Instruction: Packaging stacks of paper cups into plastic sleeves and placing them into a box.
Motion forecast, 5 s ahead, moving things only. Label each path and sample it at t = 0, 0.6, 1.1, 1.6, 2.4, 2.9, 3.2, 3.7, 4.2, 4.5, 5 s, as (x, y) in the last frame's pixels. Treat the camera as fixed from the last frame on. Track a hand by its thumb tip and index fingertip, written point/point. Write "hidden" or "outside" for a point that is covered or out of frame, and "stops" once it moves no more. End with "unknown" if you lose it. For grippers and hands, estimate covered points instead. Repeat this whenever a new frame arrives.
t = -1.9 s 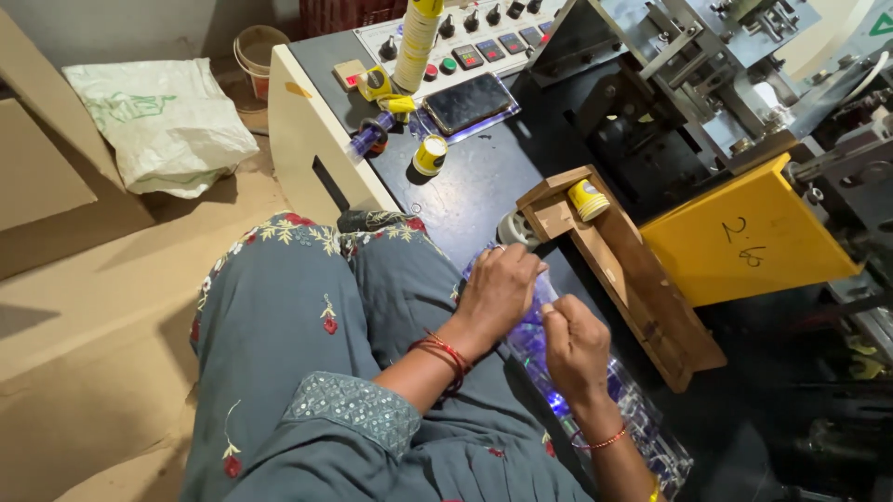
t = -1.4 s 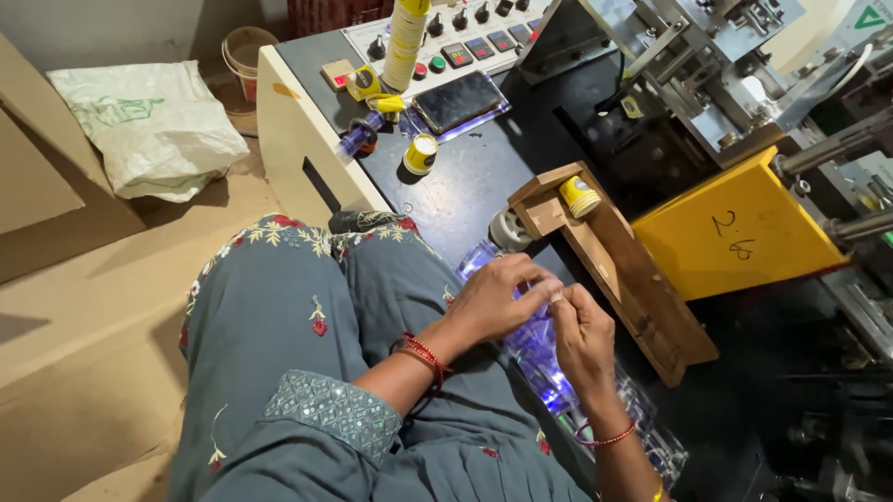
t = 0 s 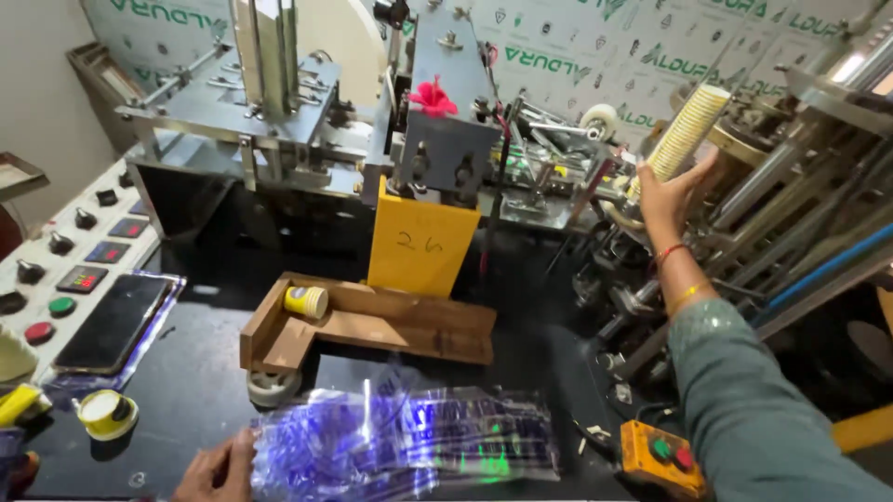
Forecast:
clear plastic sleeve with purple print: (335, 439) (335, 436) (355, 426) (333, 438) (331, 408) (329, 415) (317, 424) (312, 425) (314, 425) (313, 425) (323, 426)
stack of yellow paper cups: (679, 139) (683, 160) (687, 179) (364, 314) (365, 297) (351, 293) stops
left hand: (246, 435)/(249, 434) (240, 463)/(242, 458) (264, 428)/(260, 438) (258, 444)/(254, 452) (245, 467)/(242, 470) (239, 468)/(239, 473) (240, 469)/(240, 471) (237, 471)/(237, 475) (239, 473)/(242, 472) (246, 476)/(243, 479) (255, 469)/(252, 469)

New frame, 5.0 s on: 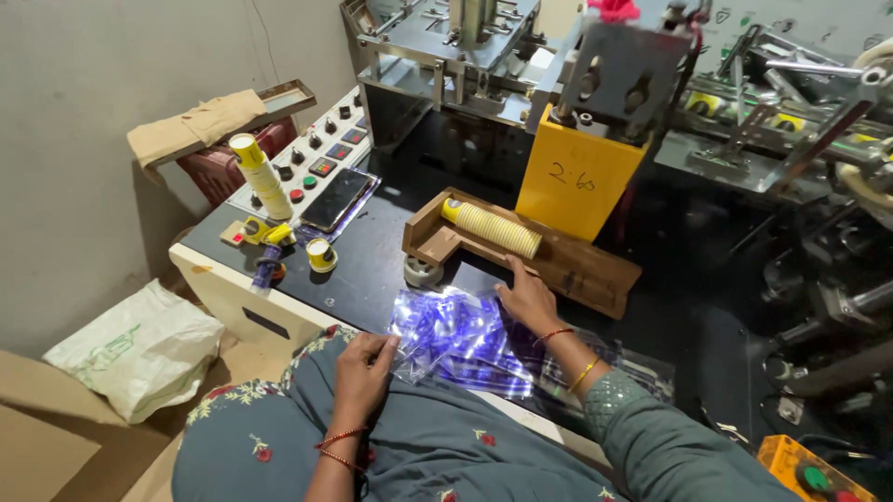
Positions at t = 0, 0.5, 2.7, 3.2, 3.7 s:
left hand: (394, 339)/(393, 339) (405, 337)/(403, 339) (404, 331)/(401, 333) (407, 338)/(404, 342) (366, 336)/(373, 328)
right hand: (498, 288)/(509, 257) (503, 296)/(514, 264) (253, 430)/(252, 402) (256, 455)/(249, 437) (316, 370)/(314, 326)

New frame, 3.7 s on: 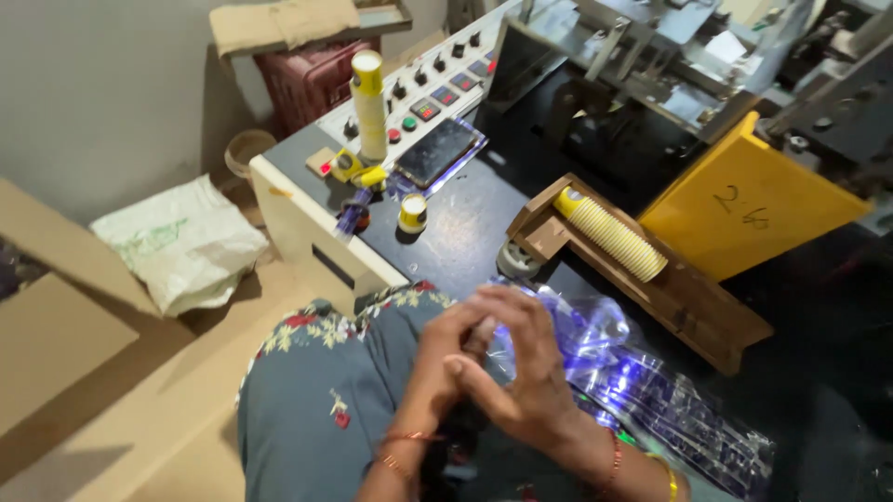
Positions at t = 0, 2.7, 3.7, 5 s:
clear plastic sleeve with purple print: (579, 328) (469, 331) (509, 325) (525, 326)
left hand: (480, 325)/(487, 316) (543, 263)/(576, 240) (417, 302)/(401, 293) (475, 335)/(481, 325)
right hand: (451, 369)/(468, 320) (532, 344)/(495, 330) (459, 398)/(458, 373) outside

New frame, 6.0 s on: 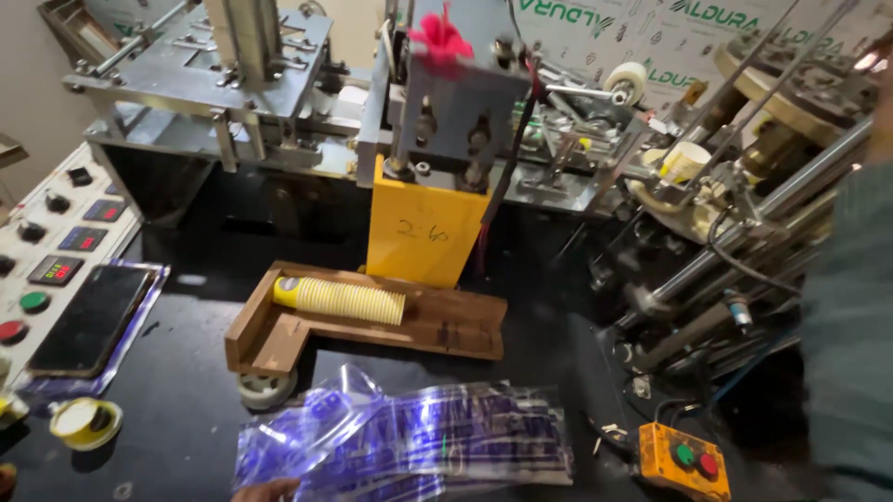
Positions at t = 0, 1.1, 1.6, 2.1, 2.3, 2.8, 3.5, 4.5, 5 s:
clear plastic sleeve with purple print: (332, 430) (330, 412) (330, 419) (327, 439) (313, 426) (284, 464) (197, 469) outside outside
stack of yellow paper cups: (345, 301) (345, 301) (345, 301) (362, 286) (355, 293) (327, 323) outside outside outside
short stack of yellow paper cups: hidden (450, 289) (447, 291) (436, 291) (433, 305) hidden hidden hidden hidden
single yellow paper cup: (286, 291) (286, 291) (286, 291) (288, 272) (284, 273) (265, 286) (185, 397) outside hidden
left hand: (285, 499)/(291, 484) (295, 473)/(296, 448) (275, 465)/(273, 453) (267, 480)/(268, 464) (238, 480)/(242, 464) (209, 473)/(209, 466) (111, 393)/(125, 381) outside outside
right hand: (709, 114)/(827, 86) (481, 298)/(468, 301) (499, 293)/(495, 285) (448, 304)/(450, 279) (433, 325)/(435, 296) (303, 264)/(273, 296) (278, 459)/(227, 408) outside/(374, 497) (291, 490)/(305, 476)

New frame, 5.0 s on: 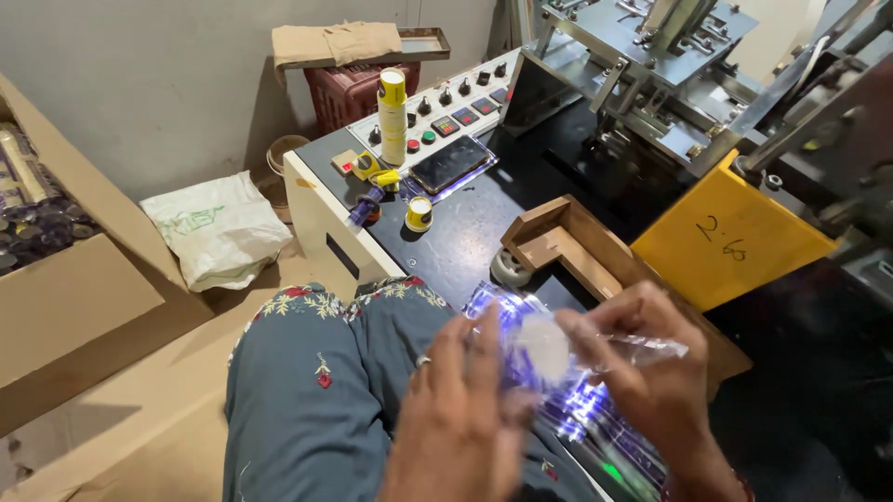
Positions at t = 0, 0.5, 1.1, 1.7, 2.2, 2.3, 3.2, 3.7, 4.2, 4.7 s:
clear plastic sleeve with purple print: (541, 356) (498, 339) (509, 366) (536, 380) (533, 392) (528, 393) (543, 384) (543, 390) (277, 169) outside
stack of yellow paper cups: (541, 356) (475, 349) (480, 369) (503, 385) (519, 395) (515, 395) (534, 385) (523, 397) (251, 195) outside
left hand: (521, 404)/(503, 335) (440, 373)/(415, 282) (465, 417)/(495, 411) (541, 405)/(548, 376) (504, 384)/(515, 341) (502, 387)/(516, 339) (513, 368)/(521, 364) (541, 448)/(500, 323) (314, 332)/(275, 301) outside
right hand: (573, 329)/(585, 329) (549, 324)/(535, 288) (575, 305)/(566, 281) (555, 355)/(543, 338) (533, 349)/(521, 325) (538, 353)/(534, 313) (554, 376)/(564, 382) (570, 377)/(583, 397) (474, 308)/(470, 275) (429, 364)/(423, 339)

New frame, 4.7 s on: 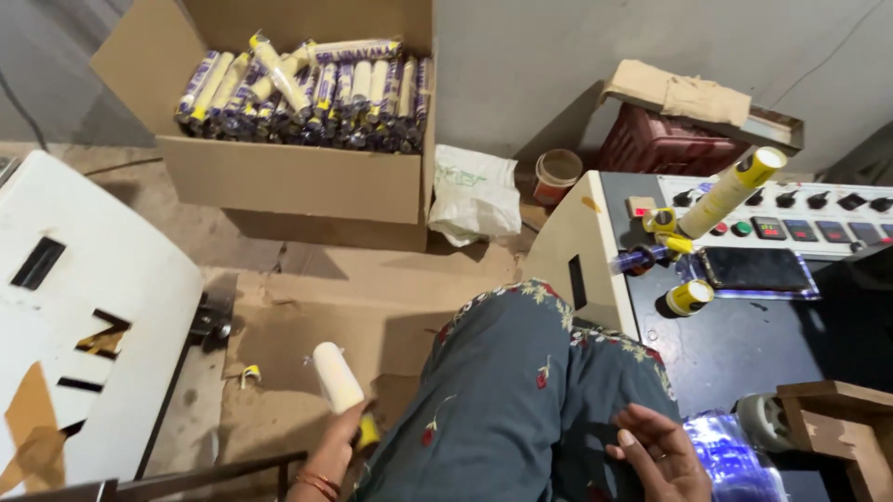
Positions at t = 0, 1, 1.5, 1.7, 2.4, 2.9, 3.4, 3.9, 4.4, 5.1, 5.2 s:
clear plastic sleeve with purple print: (342, 388) (305, 77) hidden hidden hidden hidden hidden hidden hidden hidden hidden
stack of yellow paper cups: (342, 388) (306, 83) hidden hidden hidden hidden hidden hidden hidden hidden hidden
left hand: (366, 393)/(370, 392) (558, 333)/(545, 299) outside unknown
right hand: (628, 438)/(635, 411) (643, 446)/(641, 428) (654, 452)/(647, 435) (665, 460)/(655, 445) outside outside outside outside outside outside outside

